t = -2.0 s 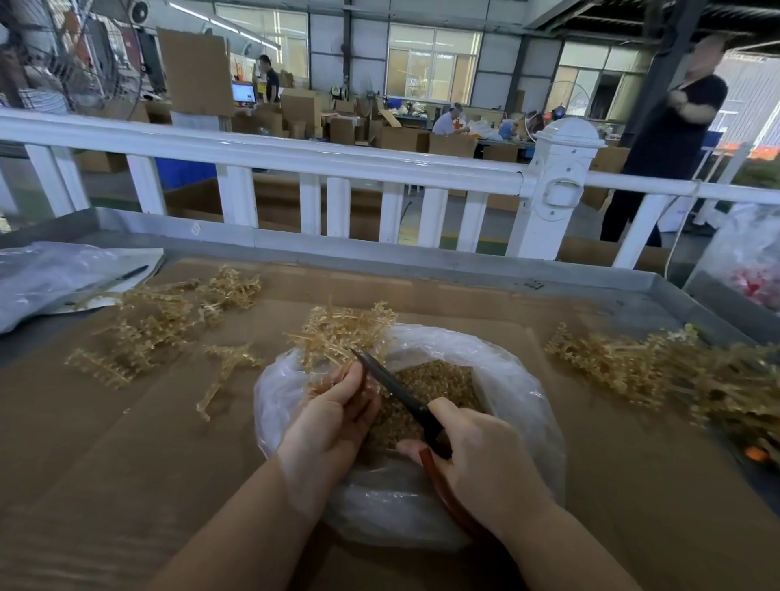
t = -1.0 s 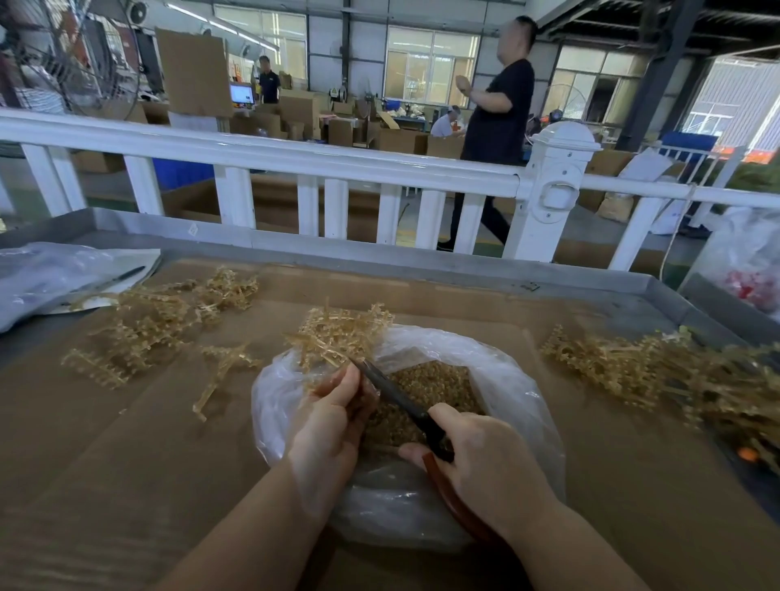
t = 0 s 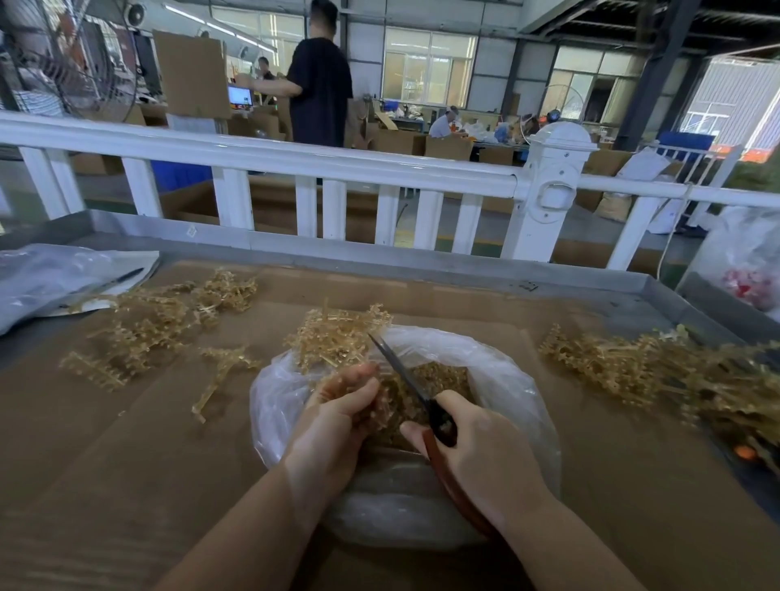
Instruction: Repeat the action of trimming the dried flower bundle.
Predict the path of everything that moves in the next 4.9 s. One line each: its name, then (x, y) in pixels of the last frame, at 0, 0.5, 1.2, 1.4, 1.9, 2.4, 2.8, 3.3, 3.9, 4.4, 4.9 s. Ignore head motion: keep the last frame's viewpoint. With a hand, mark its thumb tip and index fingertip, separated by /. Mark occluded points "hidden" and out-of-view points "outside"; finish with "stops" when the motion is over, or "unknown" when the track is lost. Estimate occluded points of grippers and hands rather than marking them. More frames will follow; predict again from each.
red-handled scissors: (435, 418) (434, 416) (421, 419) (420, 419) (419, 418) (445, 399) (422, 415) (429, 413) (430, 413) (428, 425) (430, 424)
golden dried flower sprig: (363, 396) (361, 393) (363, 397) (363, 398) (363, 396) (361, 375) (329, 352) (333, 356) (342, 366) (345, 372) (339, 368)
left hand: (380, 389)/(379, 368) (375, 375)/(374, 372) (378, 382)/(380, 382) (377, 381)/(380, 382) (379, 379)/(377, 382) (354, 347)/(360, 349) (319, 329)/(321, 330) (329, 335)/(328, 335) (339, 342)/(342, 337) (359, 343)/(355, 345) (346, 346)/(339, 347)
right hand: (398, 425)/(435, 437) (400, 429)/(423, 426) (385, 431)/(414, 420) (380, 425)/(413, 420) (382, 418)/(413, 421) (412, 404)/(424, 405) (392, 414)/(420, 445) (394, 400)/(417, 444) (399, 393)/(408, 444) (390, 415)/(424, 457) (396, 410)/(422, 456)

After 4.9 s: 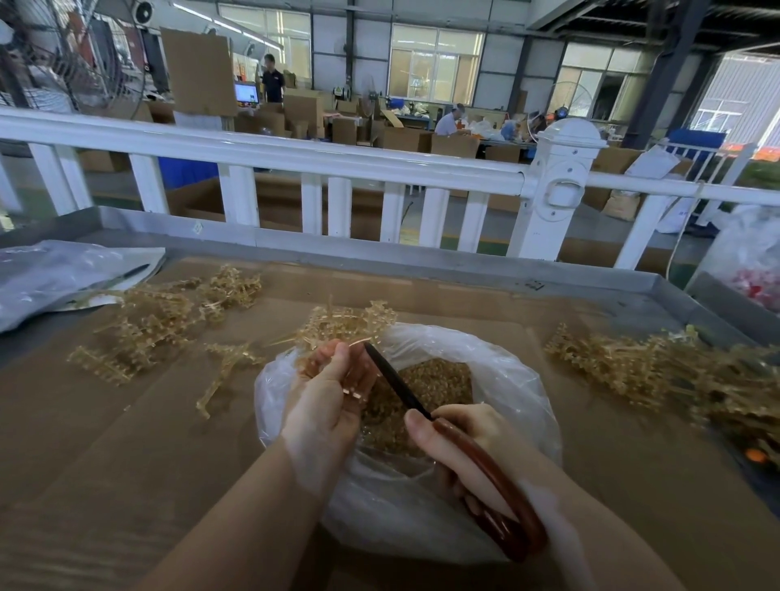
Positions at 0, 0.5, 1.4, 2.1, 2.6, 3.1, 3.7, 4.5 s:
red-handled scissors: (434, 423) (439, 418) (437, 414) (435, 423) (431, 421) (434, 425) (452, 429) (436, 409)
golden dried flower sprig: (342, 366) (342, 362) (344, 375) (338, 366) (337, 357) (339, 358) (356, 367) (363, 386)
left hand: (350, 343)/(343, 344) (347, 339)/(344, 335) (351, 354)/(349, 348) (367, 350)/(350, 356) (366, 346)/(349, 349) (365, 351)/(341, 354) (379, 375)/(383, 361) (375, 380)/(372, 377)
right hand: (399, 408)/(425, 455) (410, 405)/(408, 447) (409, 401)/(410, 437) (400, 410)/(426, 451) (395, 416)/(426, 451) (392, 424)/(441, 448) (411, 429)/(444, 447) (408, 417)/(425, 392)

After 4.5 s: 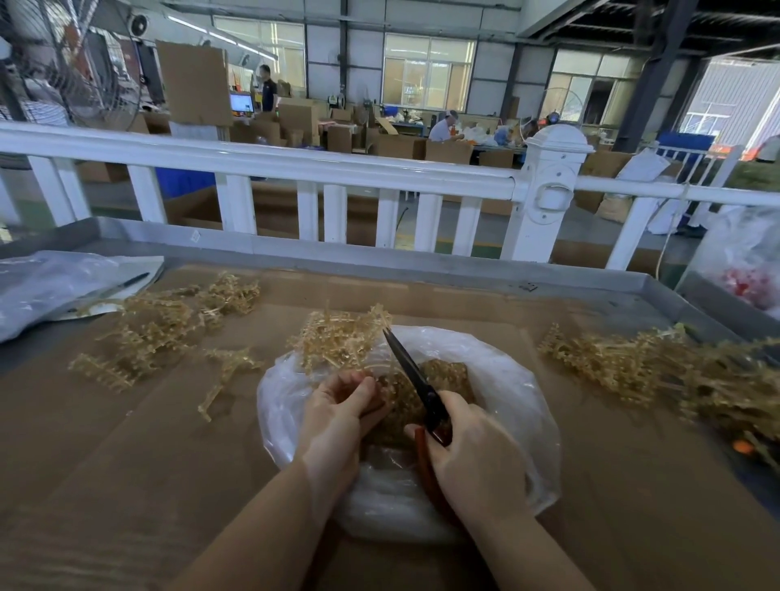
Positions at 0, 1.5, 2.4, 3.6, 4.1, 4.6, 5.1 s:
red-handled scissors: (433, 407) (439, 408) (446, 411) (428, 417) (428, 424) stops
golden dried flower sprig: (361, 386) (370, 367) (364, 361) (355, 371) (356, 376) (355, 378) (356, 383)
left hand: (372, 380)/(369, 377) (387, 376)/(376, 366) (374, 374)/(358, 347) (376, 378)/(360, 352) (376, 385)/(361, 360) (371, 372)/(362, 367) (376, 384)/(366, 375)
right hand: (405, 415)/(421, 391) (411, 425)/(434, 389) (410, 424)/(426, 406) (393, 424)/(416, 419) (388, 434)/(420, 432) stops

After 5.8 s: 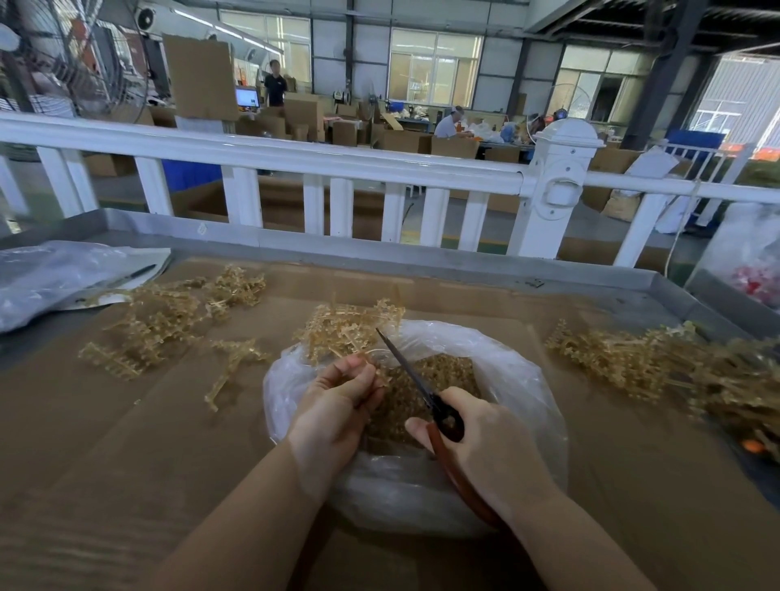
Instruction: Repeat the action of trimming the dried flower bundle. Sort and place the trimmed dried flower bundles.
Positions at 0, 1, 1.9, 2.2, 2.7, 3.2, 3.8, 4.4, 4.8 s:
red-handled scissors: (440, 413) (433, 419) (435, 417) (429, 418) (419, 415) (412, 412) (416, 415) (426, 414) (427, 416)
left hand: (375, 372)/(367, 361) (376, 368)/(378, 360) (373, 362)/(375, 362) (371, 367)/(378, 364) (366, 362)/(372, 370) (363, 360)/(371, 367) (369, 360)/(376, 364) (387, 375)/(376, 368) (377, 361)/(382, 358)
right hand: (403, 418)/(440, 432) (398, 429)/(422, 420) (400, 434)/(422, 417) (393, 432)/(415, 398) (394, 440)/(423, 412) (389, 443)/(420, 415) (389, 434)/(421, 426) (388, 422)/(417, 418) (391, 421)/(414, 410)

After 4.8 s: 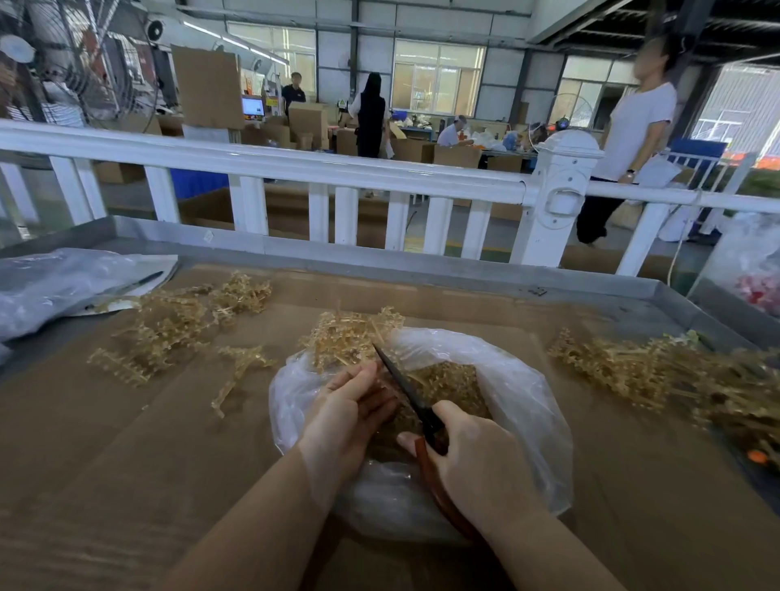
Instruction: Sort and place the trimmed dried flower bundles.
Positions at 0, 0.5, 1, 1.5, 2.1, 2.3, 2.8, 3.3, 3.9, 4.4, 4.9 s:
left hand: (380, 367)/(386, 365) (380, 371)/(376, 369) (377, 378)/(379, 370) (383, 378)/(384, 373) (380, 372)/(386, 363) (380, 374)/(382, 370) (381, 376)/(385, 373) (384, 382)/(384, 379) (380, 381)/(383, 375) (387, 381)/(389, 378) (391, 381)/(394, 379)
right hand: (394, 428)/(417, 417) (398, 432)/(425, 427) (391, 434)/(420, 425) (389, 429)/(414, 418) (391, 435)/(418, 424) (393, 435)/(418, 426) (393, 440)/(423, 431) (392, 435)/(425, 431) (397, 442)/(417, 419) stops

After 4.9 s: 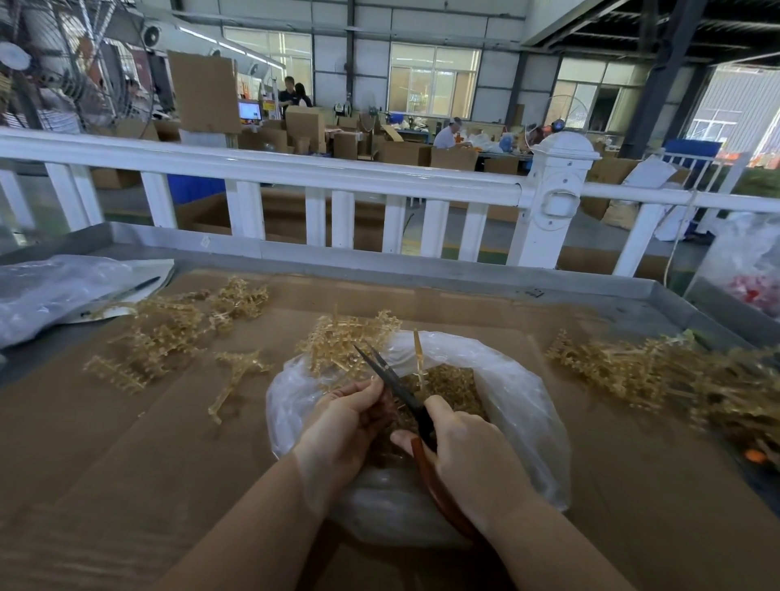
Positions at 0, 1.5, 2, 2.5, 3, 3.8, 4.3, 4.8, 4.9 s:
red-handled scissors: (423, 420) (454, 398) (476, 397) (463, 406) stops
golden dried flower sprig: (368, 397) (384, 394) (353, 367) (344, 358) (250, 334) (205, 393) (223, 382) stops
left hand: (387, 385)/(390, 384) (380, 373)/(381, 373) (328, 344)/(341, 337) (310, 338)/(326, 320) (236, 303)/(240, 300) (289, 360)/(280, 325) (344, 359)/(355, 332) (333, 335)/(334, 328) (330, 337)/(331, 335)
right hand: (390, 427)/(419, 421) (420, 404)/(434, 402) (455, 401)/(467, 389) (443, 409)/(462, 385) stops

